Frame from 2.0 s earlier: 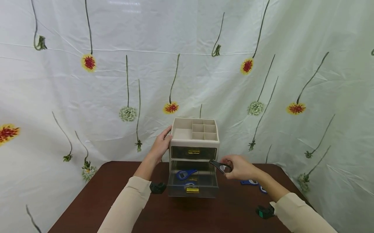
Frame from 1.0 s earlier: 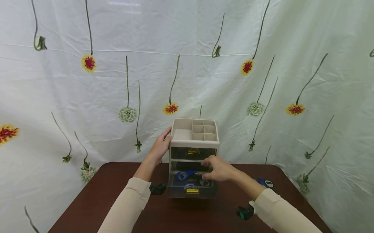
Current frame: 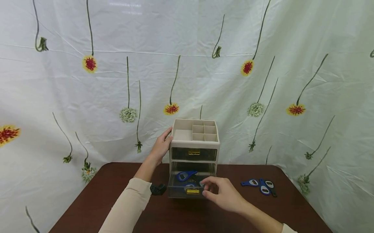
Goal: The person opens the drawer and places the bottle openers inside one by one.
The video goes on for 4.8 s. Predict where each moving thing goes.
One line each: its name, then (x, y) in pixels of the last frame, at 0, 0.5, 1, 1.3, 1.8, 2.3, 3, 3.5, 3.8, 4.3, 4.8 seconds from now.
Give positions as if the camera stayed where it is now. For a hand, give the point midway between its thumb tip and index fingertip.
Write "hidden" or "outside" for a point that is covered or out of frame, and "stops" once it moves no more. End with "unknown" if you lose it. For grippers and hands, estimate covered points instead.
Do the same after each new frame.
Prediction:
translucent drawer with gold handle: (192, 184) (192, 184) (193, 184) (192, 183) (194, 180) (193, 177) (194, 174) (193, 172) (193, 171) stops
right hand: (194, 188) (188, 201) (187, 194) (187, 191) (188, 186) (188, 180) (187, 176) (187, 174) (187, 171) (188, 168) (188, 168)

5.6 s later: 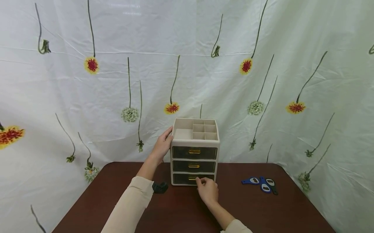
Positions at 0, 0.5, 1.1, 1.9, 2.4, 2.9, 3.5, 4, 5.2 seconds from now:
translucent drawer with gold handle: (193, 179) (193, 179) (193, 181) (193, 185) (194, 187) (193, 190) (194, 193) (194, 195) (194, 196)
right hand: (189, 179) (188, 179) (188, 183) (187, 188) (188, 191) (188, 194) (188, 198) (189, 203) (216, 166)

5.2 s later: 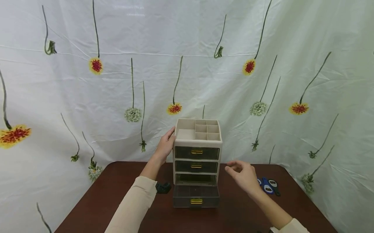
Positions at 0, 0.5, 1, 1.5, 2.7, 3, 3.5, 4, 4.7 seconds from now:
black bottle opener: (275, 186) (275, 186) (275, 186) (275, 186) (273, 184) (275, 183) (269, 176) (256, 172) (239, 170)
right hand: (218, 166) (240, 151) (250, 157) (261, 169) (264, 183) (265, 182) (258, 176) (244, 173) (226, 170)

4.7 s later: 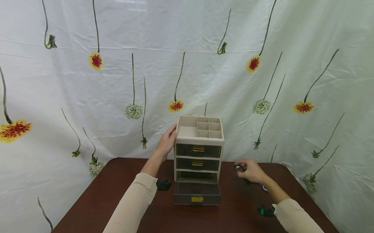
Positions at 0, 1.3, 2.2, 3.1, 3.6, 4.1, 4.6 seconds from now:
black bottle opener: (240, 169) (210, 174) (186, 176) (184, 189) stops
right hand: (228, 169) (199, 175) (175, 175) (192, 169) (206, 167) (226, 167) (243, 168)

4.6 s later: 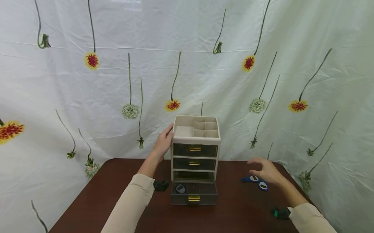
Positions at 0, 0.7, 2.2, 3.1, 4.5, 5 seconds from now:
blue bottle opener: (263, 184) (263, 184) (261, 185) (255, 177) (200, 180) (192, 181)
right hand: (239, 167) (249, 181) (250, 187) (243, 179) (188, 182) (180, 182)

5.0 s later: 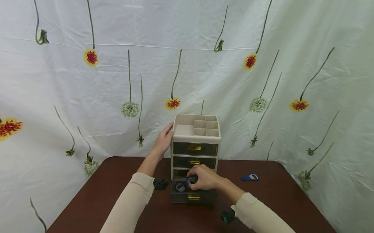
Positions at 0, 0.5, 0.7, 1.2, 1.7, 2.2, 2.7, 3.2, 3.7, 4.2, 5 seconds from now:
blue bottle opener: (250, 177) (250, 177) (250, 177) (250, 177) (250, 177) (250, 177) (250, 177) (250, 177) (251, 176) (251, 177) (245, 171)
right hand: (180, 181) (182, 183) (183, 179) (193, 174) (212, 167) (230, 165) (239, 168) (243, 175) (243, 177) (244, 177) (237, 172)

